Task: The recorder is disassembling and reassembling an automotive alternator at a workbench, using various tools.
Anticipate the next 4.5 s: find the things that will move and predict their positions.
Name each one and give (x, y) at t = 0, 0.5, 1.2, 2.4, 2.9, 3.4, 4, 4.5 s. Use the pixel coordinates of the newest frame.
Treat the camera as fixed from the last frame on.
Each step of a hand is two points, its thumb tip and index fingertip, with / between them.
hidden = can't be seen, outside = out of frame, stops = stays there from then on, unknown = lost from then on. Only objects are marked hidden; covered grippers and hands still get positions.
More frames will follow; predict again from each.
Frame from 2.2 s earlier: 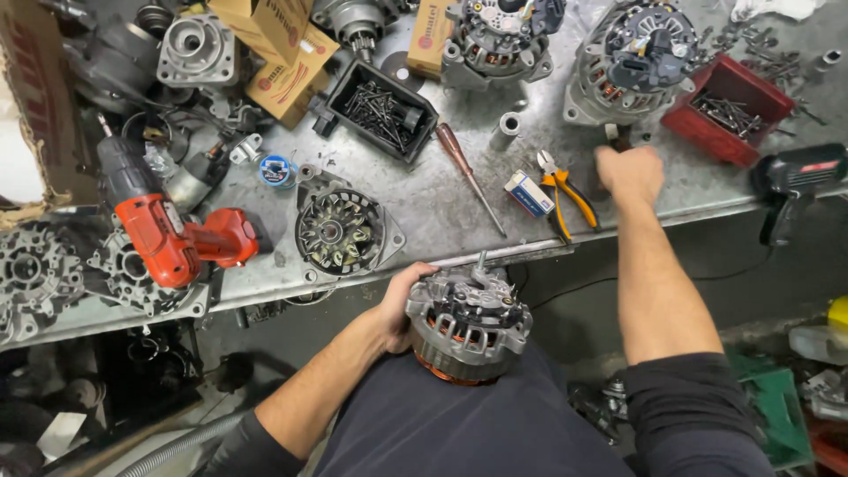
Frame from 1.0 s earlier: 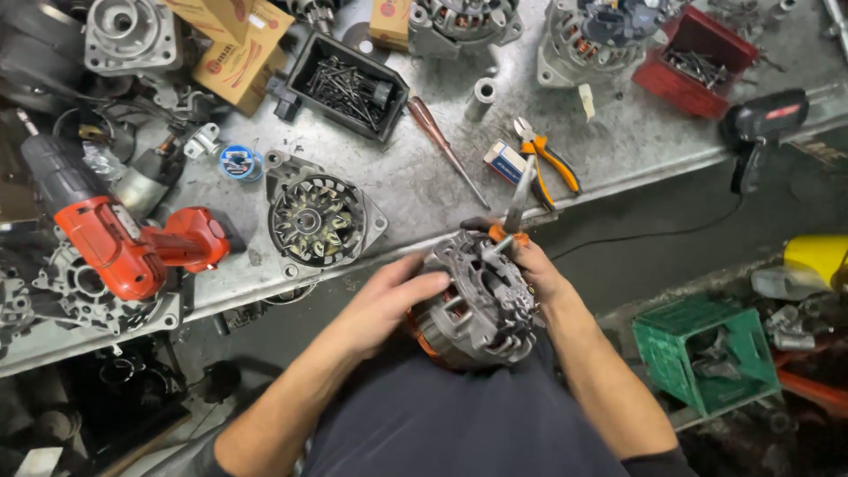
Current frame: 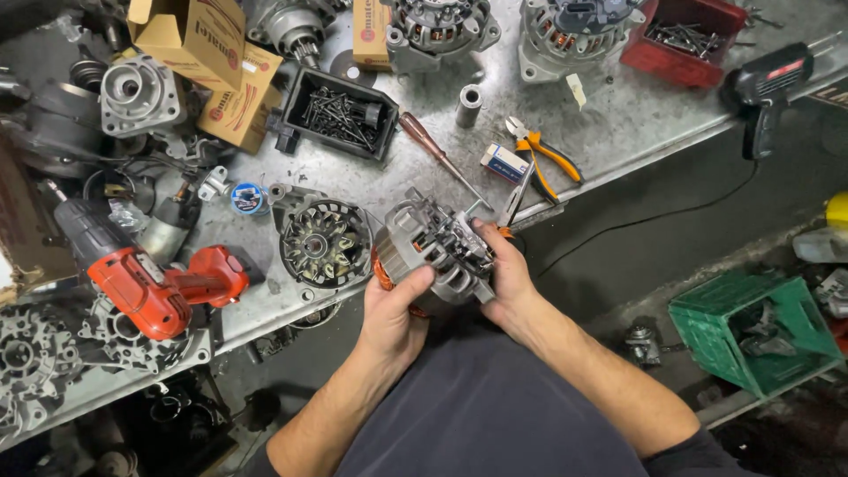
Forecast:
alternator half with copper stator windings: (432, 254) (411, 275) (442, 294) (431, 284) (427, 284) (427, 284) (422, 272) (425, 268)
orange-handled needle-nose pliers: (507, 223) (493, 234) (500, 245) (493, 253) (487, 250) (486, 250) (490, 255) (487, 261)
left hand: (429, 273)/(422, 240) (420, 322)/(403, 265) (399, 278)/(436, 264) (424, 279)/(434, 265) (413, 283)/(432, 266) (406, 277)/(427, 259) (428, 297)/(427, 262) (412, 277)/(425, 256)
right hand: (480, 222)/(460, 228) (471, 233)/(453, 240) (488, 253)/(475, 255) (476, 276)/(471, 269) (470, 273)/(468, 266) (471, 274)/(469, 266) (470, 270)/(464, 275) (471, 278)/(471, 284)

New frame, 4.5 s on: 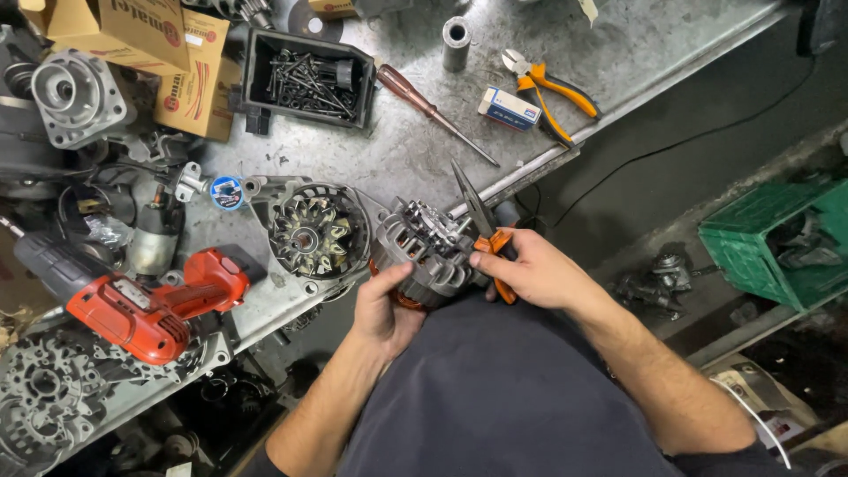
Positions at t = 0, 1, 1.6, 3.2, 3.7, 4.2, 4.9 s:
alternator half with copper stator windings: (424, 254) (425, 258) (424, 262) (471, 271) hidden hidden (445, 148)
orange-handled needle-nose pliers: (489, 238) (535, 240) (515, 252) outside outside stops
black-handled screwdriver: hidden hidden hidden outside outside outside (608, 68)
left hand: (409, 267)/(423, 241) (428, 262)/(436, 241) (427, 244)/(436, 232) (451, 243)/(457, 234) unknown
right hand: (473, 260)/(476, 264) (573, 243)/(540, 212) (586, 257)/(545, 220) (632, 65)/(659, 21) outside outside (629, 59)/outside

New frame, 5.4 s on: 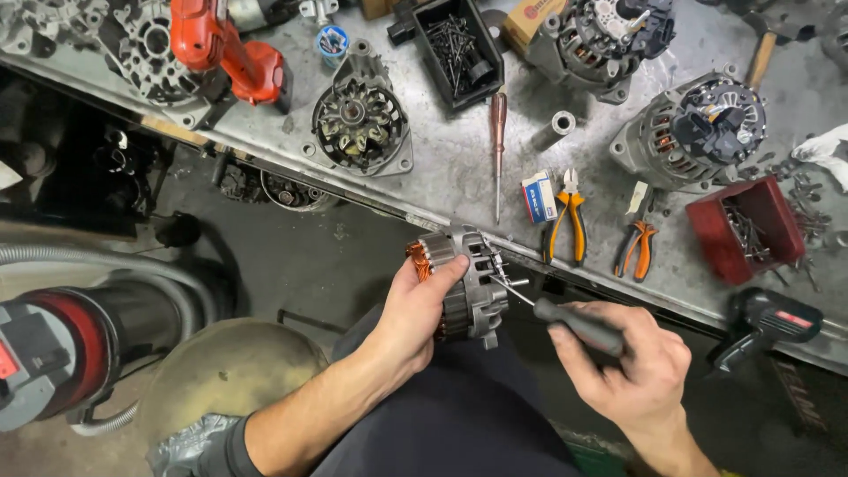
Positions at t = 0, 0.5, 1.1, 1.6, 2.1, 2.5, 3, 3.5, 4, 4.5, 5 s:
black-handled screwdriver: (559, 318) (555, 302) (555, 315) (562, 290) (528, 329) (540, 320) (560, 334) (528, 331) (502, 333) (558, 268) (547, 267)
left hand: (461, 259)/(465, 248) (457, 266)/(464, 258) (460, 265)/(466, 256) (459, 265)/(466, 255) (470, 277)/(475, 260) (475, 281)/(482, 262) (476, 281)/(477, 256) (473, 276)/(473, 256) (467, 271)/(468, 253) (474, 277)/(476, 260) (479, 276)/(478, 265)
right hand: (556, 327)/(587, 312) (551, 321)/(586, 312) (555, 331)/(586, 320) (571, 294)/(580, 279) (533, 353)/(543, 335) (542, 330)/(552, 316) (561, 361)/(566, 338) (526, 353)/(527, 328) (511, 368)/(508, 337) (551, 276)/(551, 263) (543, 264)/(547, 254)

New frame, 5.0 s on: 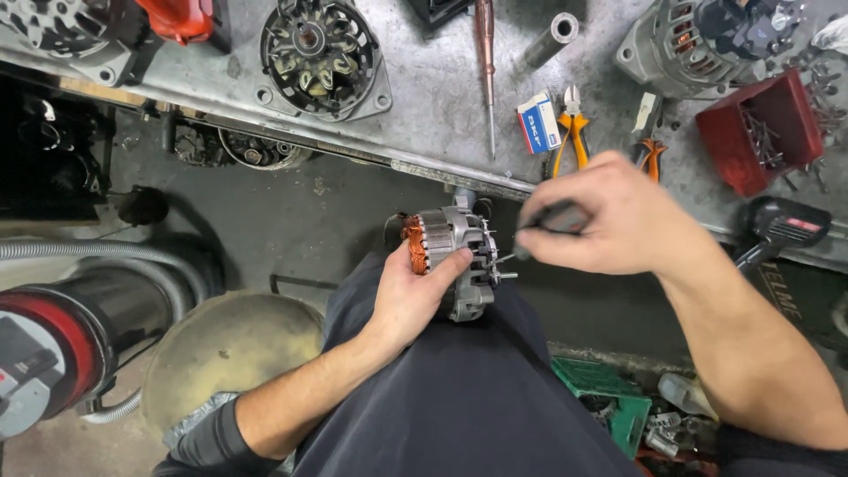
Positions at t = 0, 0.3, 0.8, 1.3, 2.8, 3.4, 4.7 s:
alternator half with copper stator windings: (450, 260) (451, 260) (458, 269) (453, 258) (456, 258) (446, 246) (445, 225)
black-handled screwdriver: (533, 238) (511, 225) (525, 227) (579, 283) (574, 277) (664, 298) (645, 328)
left hand: (463, 254)/(459, 241) (468, 257)/(462, 244) (474, 263)/(469, 250) (469, 247)/(466, 235) (472, 253)/(471, 239) (453, 255)/(454, 231) (461, 258)/(448, 227)
right hand: (528, 238)/(532, 226) (509, 232)/(510, 223) (519, 193)/(511, 195) (569, 277)/(568, 270) (557, 245)/(548, 246) (596, 280)/(593, 272) (531, 318)/(548, 307)

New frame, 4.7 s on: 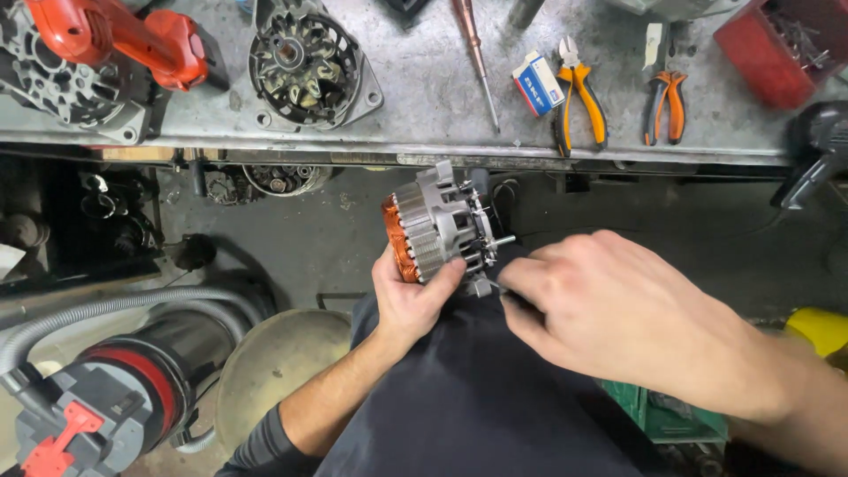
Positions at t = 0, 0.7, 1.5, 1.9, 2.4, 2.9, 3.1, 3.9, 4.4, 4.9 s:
alternator half with copper stator windings: (437, 231) (421, 239) (405, 243) (398, 249) (405, 243) (416, 240) (418, 237) (396, 222) (383, 217) (382, 216)
orange-handled needle-nose pliers: (666, 89) (666, 89) (666, 89) (666, 89) (631, 120) (672, 183) (653, 211) (450, 299) (458, 307) (466, 304)
black-handled screwdriver: (517, 299) (522, 246) (651, 92) (676, 94) (655, 83) stops
left hand: (456, 261)/(441, 232) (425, 259)/(417, 233) (395, 252)/(390, 228) (382, 256)/(379, 237) (383, 244)/(385, 226) (368, 235)/(399, 218) (359, 236)/(401, 211) (356, 248)/(371, 202) (372, 252)/(368, 214) (393, 254)/(378, 221)
right hand: (510, 311)/(528, 299) (506, 274)/(520, 236) (630, 124)/(656, 108) (622, 134)/(673, 113) (621, 127)/(664, 123) (695, 192)/(670, 194) (636, 241)/(638, 218) (519, 290)/(509, 243) (497, 298)/(493, 264) (499, 316)/(497, 283)

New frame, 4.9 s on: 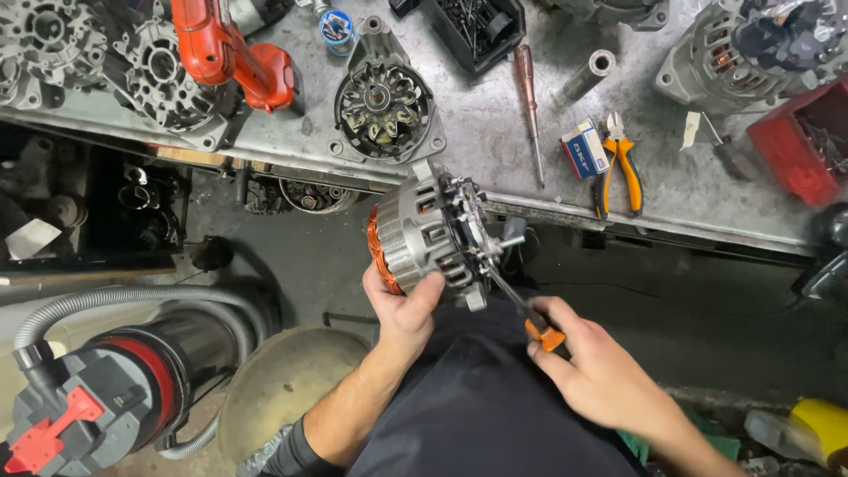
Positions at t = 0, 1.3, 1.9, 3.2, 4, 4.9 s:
alternator half with copper stator windings: (431, 238) (439, 247) (430, 240) (421, 233) (425, 233) (455, 253)
orange-handled needle-nose pliers: (539, 327) (537, 265) (525, 320) (534, 333) (535, 331) (558, 334)
left hand: (437, 276)/(425, 243) (388, 235)/(422, 218) (393, 241)/(409, 222) (410, 261)/(405, 232) (418, 259)/(411, 232) (431, 270)/(438, 241)
right hand: (530, 353)/(530, 320) (569, 281)/(539, 230) (542, 332)/(524, 285) (577, 364)/(505, 340) (561, 370)/(497, 337) (592, 375)/(530, 338)

